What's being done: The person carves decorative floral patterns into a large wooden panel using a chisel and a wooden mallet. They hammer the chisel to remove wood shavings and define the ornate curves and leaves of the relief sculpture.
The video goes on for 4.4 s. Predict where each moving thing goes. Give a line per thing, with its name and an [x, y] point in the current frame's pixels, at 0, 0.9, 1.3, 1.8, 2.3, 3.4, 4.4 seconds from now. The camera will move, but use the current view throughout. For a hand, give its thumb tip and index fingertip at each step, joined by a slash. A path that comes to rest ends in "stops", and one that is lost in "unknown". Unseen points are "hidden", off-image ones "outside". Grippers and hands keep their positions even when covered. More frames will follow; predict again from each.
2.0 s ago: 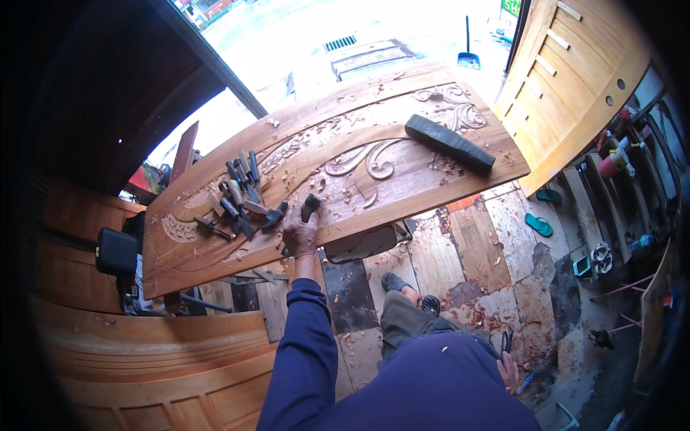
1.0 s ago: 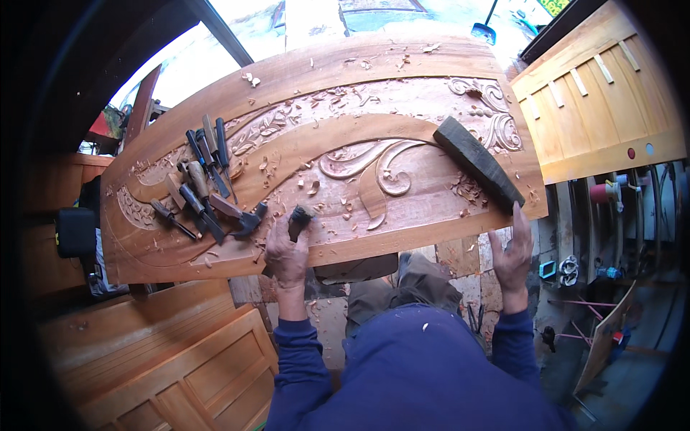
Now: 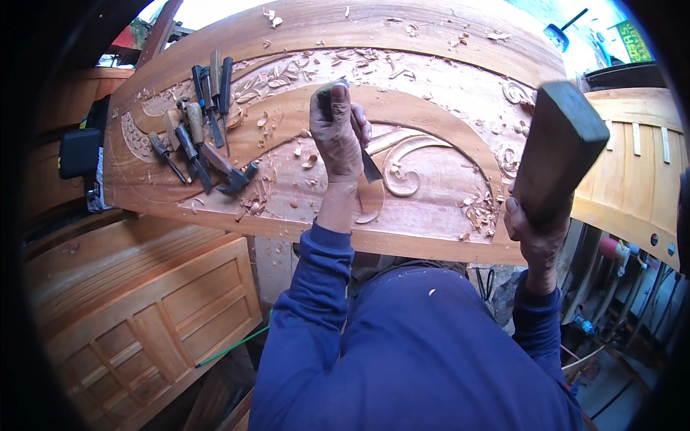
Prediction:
wide chisel with wooden handle: [351, 131] [366, 140] [364, 141] [366, 145] [376, 144] [382, 156] [353, 150]
dark wooden block mallet: [554, 156] [377, 77] [373, 59] [375, 83] [410, 20] [400, 98] [464, 89]
left hand: [338, 88]/[350, 90] [380, 97]/[372, 93] [378, 98]/[370, 95] [383, 104]/[374, 102] [394, 110]/[387, 103] [412, 119]/[406, 117] [356, 94]/[368, 101]
right hand: [509, 205]/[544, 168] [416, 77]/[379, 46] [409, 75]/[373, 39] [411, 80]/[380, 47] [422, 67]/[411, 31] [446, 108]/[431, 64] [459, 137]/[475, 88]

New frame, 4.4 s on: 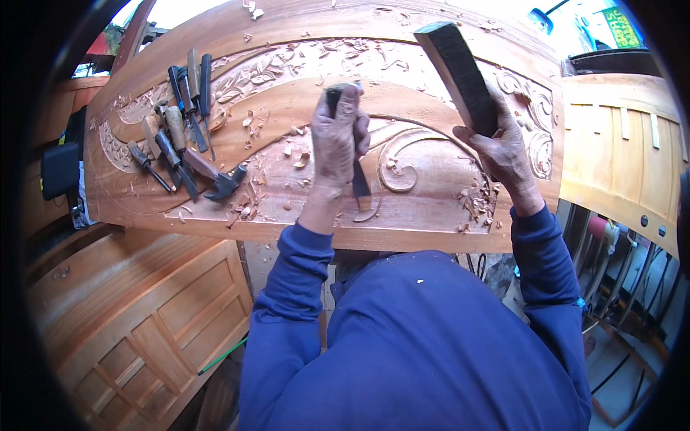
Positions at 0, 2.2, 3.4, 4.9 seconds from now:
wide chisel with wooden handle: [350, 149] [386, 160] [383, 183] [303, 196]
dark wooden block mallet: [461, 82] [427, 110] [450, 157] [474, 184]
left hand: [353, 90]/[364, 96] [423, 130]/[416, 117] [428, 174]/[427, 157] [322, 201]/[320, 188]
right hand: [457, 130]/[473, 81] [457, 143]/[445, 99] [452, 201]/[465, 152] [471, 221]/[508, 206]

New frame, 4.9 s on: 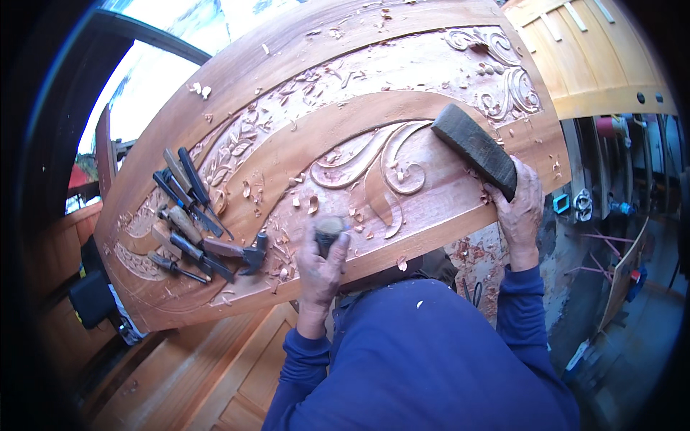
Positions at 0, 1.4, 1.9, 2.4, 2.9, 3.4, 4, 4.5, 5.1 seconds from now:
wide chisel with wooden handle: [327, 239] [343, 258] [352, 238] [346, 237] [343, 230] [341, 217] [332, 209] [322, 202] [342, 226]
dark wooden block mallet: [477, 151] [499, 103] [439, 74] [314, 186] [277, 311] [282, 273] [282, 249] [242, 250] [221, 276]
left hand: [346, 236]/[339, 225] [331, 266]/[305, 274] [342, 248]/[330, 252] [340, 238]/[326, 244] [344, 224]/[327, 231] [341, 213]/[317, 218] [331, 202]/[313, 199] [323, 192]/[306, 187] [341, 225]/[322, 230]
right hand: [491, 186]/[517, 156] [503, 158]/[499, 131] [471, 160]/[450, 96] [359, 241]/[282, 120] [280, 281]/[271, 277] [276, 243]/[265, 257] [276, 220]/[253, 251] [239, 201]/[213, 243] [242, 201]/[182, 262]

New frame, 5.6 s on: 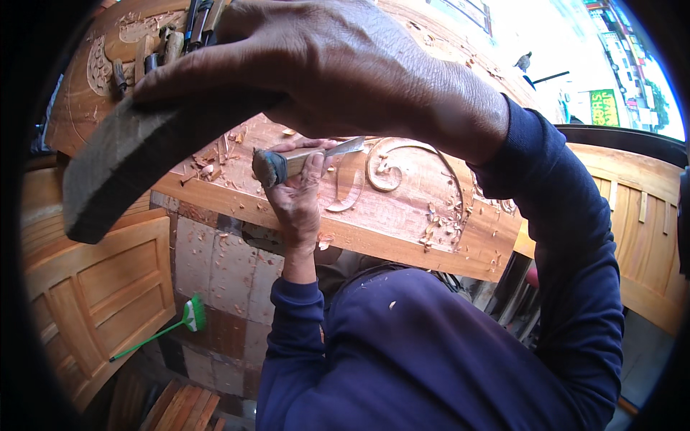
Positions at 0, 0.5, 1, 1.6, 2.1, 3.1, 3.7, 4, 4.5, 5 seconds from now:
wide chisel with wooden handle: [309, 158] [320, 152] [321, 138] [343, 113] [311, 141] [312, 143] [323, 137] [336, 121] [359, 114] [286, 197]
dark wooden block mallet: [172, 135] [238, 142] [221, 99] [297, 62] [303, 32] [309, 29] [238, 51] [271, 51] [371, 47] [480, 195]
left hand: [317, 158]/[292, 144] [331, 152]/[312, 135] [334, 139]/[321, 119] [352, 112]/[346, 90] [313, 135]/[306, 122] [318, 138]/[305, 126] [335, 137]/[319, 118] [356, 128]/[344, 102] [359, 123]/[354, 94] [290, 185]/[281, 164]
right hand: [242, 68]/[147, 95] [278, 99]/[235, 113] [281, 68]/[258, 72] [371, 32]/[286, 26] [381, 40]/outside [385, 42]/outside [316, 13]/outside [349, 27]/[276, 12] [433, 59]/[397, 29] [471, 234]/[500, 197]

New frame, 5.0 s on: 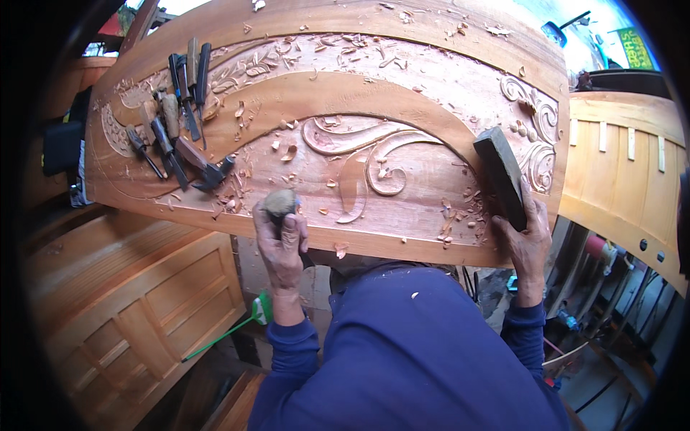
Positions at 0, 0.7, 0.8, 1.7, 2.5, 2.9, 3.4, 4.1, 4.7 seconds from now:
wide chisel with wooden handle: [291, 224] [342, 254] [348, 266] [360, 249] [366, 246] [368, 244] [373, 241] [375, 237] [375, 233]
dark wooden block mallet: [502, 178] [500, 185] [498, 187] [379, 337] [369, 329] [374, 334] [388, 303] [395, 318] [391, 296]
left hand: [290, 215]/[284, 193] [366, 277]/[394, 256] [376, 290]/[406, 278] [365, 280]/[369, 277] [368, 276]/[374, 272] [374, 276]/[378, 270] [385, 271]/[386, 264] [389, 262]/[389, 260] [392, 262]/[393, 257]
right hand: [498, 221]/[524, 177] [490, 224]/[526, 208] [486, 224]/[520, 215] [338, 315]/[354, 316] [334, 296]/[348, 305] [340, 297]/[354, 306] [339, 285]/[363, 297] [351, 292]/[373, 304] [344, 284]/[370, 295]

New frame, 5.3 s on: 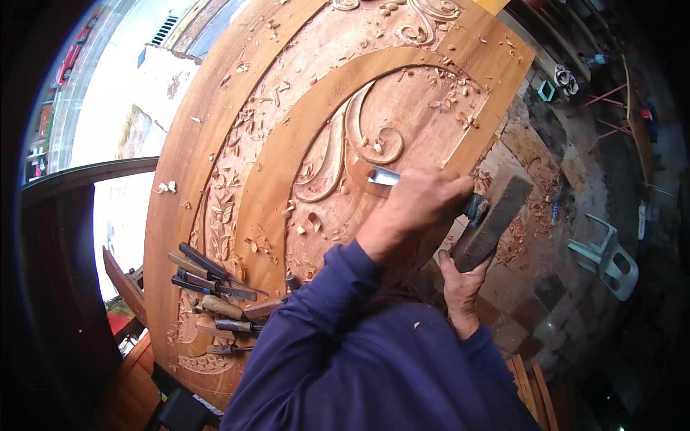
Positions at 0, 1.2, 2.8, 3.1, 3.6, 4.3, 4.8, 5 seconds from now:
wide chisel with wooden handle: [426, 191] [422, 189] [405, 199] [398, 203] [305, 304] [346, 306] [371, 305] [430, 266]
dark wooden block mallet: [491, 222] [476, 232] [453, 253] [448, 253] [472, 217] [466, 71] [501, 67] [501, 67]
left hand: [458, 198]/[454, 193] [455, 204]/[451, 197] [416, 226]/[435, 214] [407, 232]/[421, 219] [345, 312]/[342, 306] [358, 298]/[361, 254] [398, 279]/[375, 243] [469, 240]/[458, 195]
right hand: [444, 253]/[476, 230] [435, 259]/[479, 238] [407, 271]/[455, 256] [397, 273]/[443, 255] [424, 252]/[468, 224] [474, 113]/[488, 63] [497, 153]/[495, 101] [467, 242]/[438, 206]

